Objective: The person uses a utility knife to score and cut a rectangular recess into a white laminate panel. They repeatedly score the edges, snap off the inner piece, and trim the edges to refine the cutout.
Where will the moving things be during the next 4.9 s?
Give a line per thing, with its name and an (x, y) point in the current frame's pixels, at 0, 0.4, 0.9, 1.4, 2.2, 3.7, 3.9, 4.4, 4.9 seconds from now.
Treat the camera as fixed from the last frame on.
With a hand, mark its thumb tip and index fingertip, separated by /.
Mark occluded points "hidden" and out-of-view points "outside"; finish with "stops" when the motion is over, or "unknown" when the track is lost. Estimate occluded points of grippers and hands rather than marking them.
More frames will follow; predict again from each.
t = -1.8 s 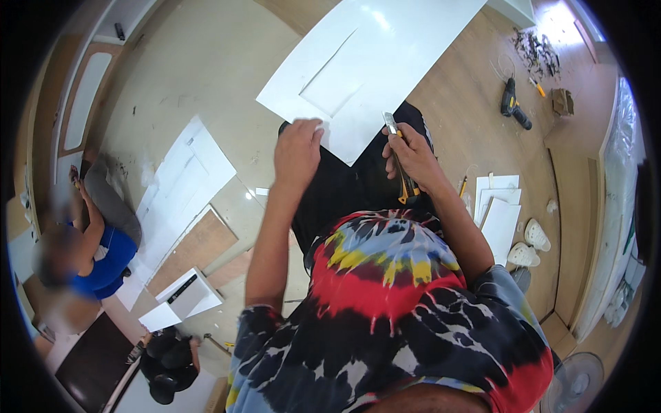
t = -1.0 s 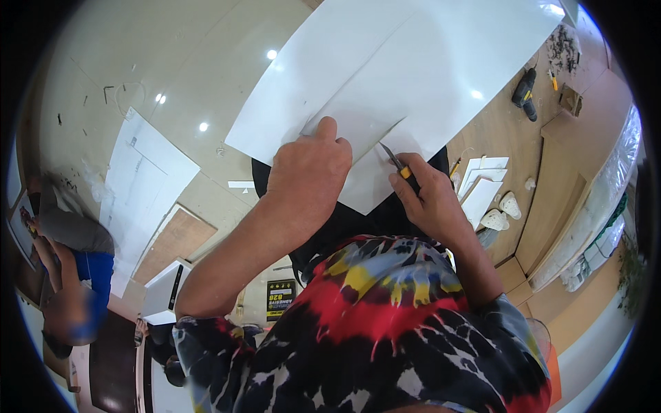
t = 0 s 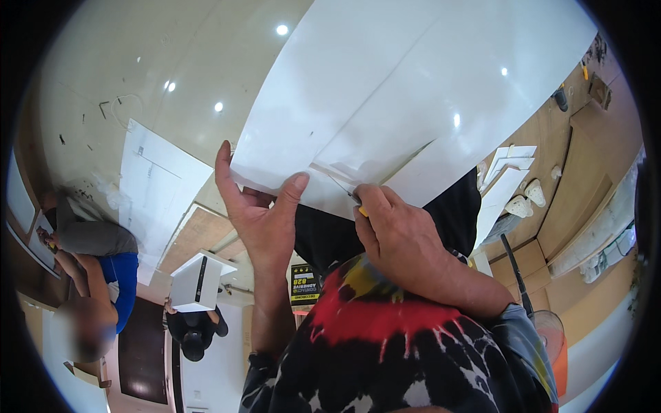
yellow and black utility knife: (360, 205) (351, 204) (349, 202) (344, 200) (364, 203) (356, 204) (356, 204) (356, 204) (354, 198)
left hand: (306, 176)/(228, 147) (312, 184)/(234, 149) (313, 186)/(221, 159) (311, 181)/(240, 153) (314, 188)/(218, 159) (316, 189)/(248, 150) stops
right hand: (359, 214)/(367, 202) (355, 216)/(361, 206) (360, 221)/(363, 210) (361, 221)/(362, 205) (357, 209)/(373, 206) (349, 209)/(364, 208) (349, 212)/(365, 211) (348, 209)/(364, 211) (347, 205)/(366, 207)

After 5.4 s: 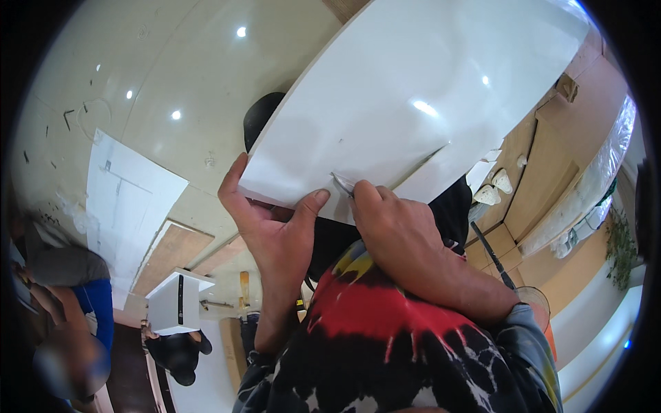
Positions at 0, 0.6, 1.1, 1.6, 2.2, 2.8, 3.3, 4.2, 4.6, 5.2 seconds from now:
yellow and black utility knife: (351, 193) (367, 201) (369, 205) (368, 204) (357, 202) (352, 194) (367, 197) (361, 200) (359, 201) (354, 199)
left hand: (323, 191)/(244, 155) (325, 193)/(220, 163) (329, 194)/(228, 161) (329, 195)/(231, 165) (331, 195)/(242, 166) (329, 193)/(240, 162) (339, 197)/(222, 171) (335, 193)/(217, 171) (334, 194)/(223, 165) (334, 191)/(227, 162)

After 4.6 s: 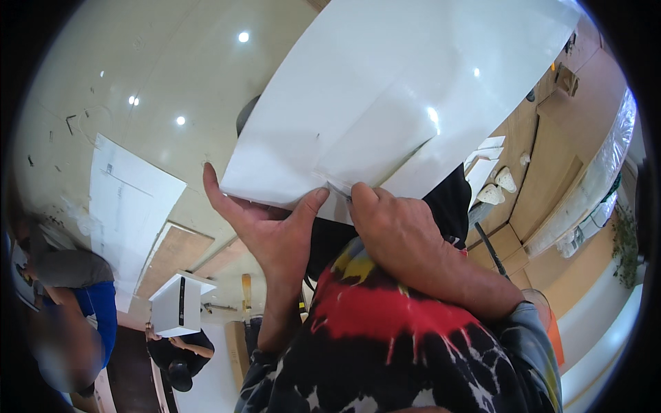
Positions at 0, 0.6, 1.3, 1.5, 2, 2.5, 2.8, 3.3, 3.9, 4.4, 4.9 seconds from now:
yellow and black utility knife: (349, 198) (344, 196) (344, 193) (344, 191) (348, 189) (426, 164) (432, 165) (437, 197) (464, 180) (447, 206) (415, 210)
glossy white laminate panel with scored rectangle: (393, 95) (390, 97) (390, 98) (392, 94) (393, 94) (394, 89) (402, 87) (410, 70) (410, 70) (430, 86) (433, 102)
left hand: (322, 190)/(213, 164) (321, 187)/(217, 161) (322, 189)/(218, 162) (323, 186)/(221, 159) (326, 186)/(229, 158) (319, 186)/(208, 165) (315, 195)/(190, 188) (263, 226)/(212, 200) (297, 218)/(307, 190) (298, 162)/(302, 162) (288, 188)/(290, 171)
right hand: (366, 218)/(370, 209) (363, 216)/(367, 207) (365, 218)/(369, 208) (368, 218)/(370, 207) (369, 215)/(372, 204) (400, 165)/(405, 174) (407, 161)/(414, 170) (440, 212)/(419, 182) (464, 208)/(438, 151) (461, 227)/(431, 185) (423, 229)/(409, 214)

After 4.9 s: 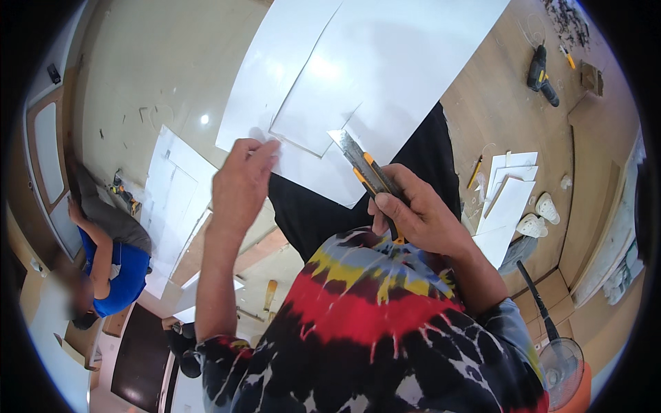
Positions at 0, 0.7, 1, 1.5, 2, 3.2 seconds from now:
yellow and black utility knife: (374, 180) (345, 168) (329, 161) (324, 168) stops
glossy white laminate panel with scored rectangle: (356, 67) (356, 67) (351, 77) (359, 77) (362, 84) (369, 91)
left hand: (271, 156)/(272, 143) (258, 149)/(227, 124) (292, 161)/(249, 149) (305, 161)/(274, 143) (308, 164)/(274, 146) (308, 168)/(277, 150)
right hand: (379, 197)/(373, 187) (338, 177)/(341, 156) (329, 171)/(336, 162) (327, 178)/(335, 170) (341, 190)/(341, 177) (342, 189)/(340, 176)

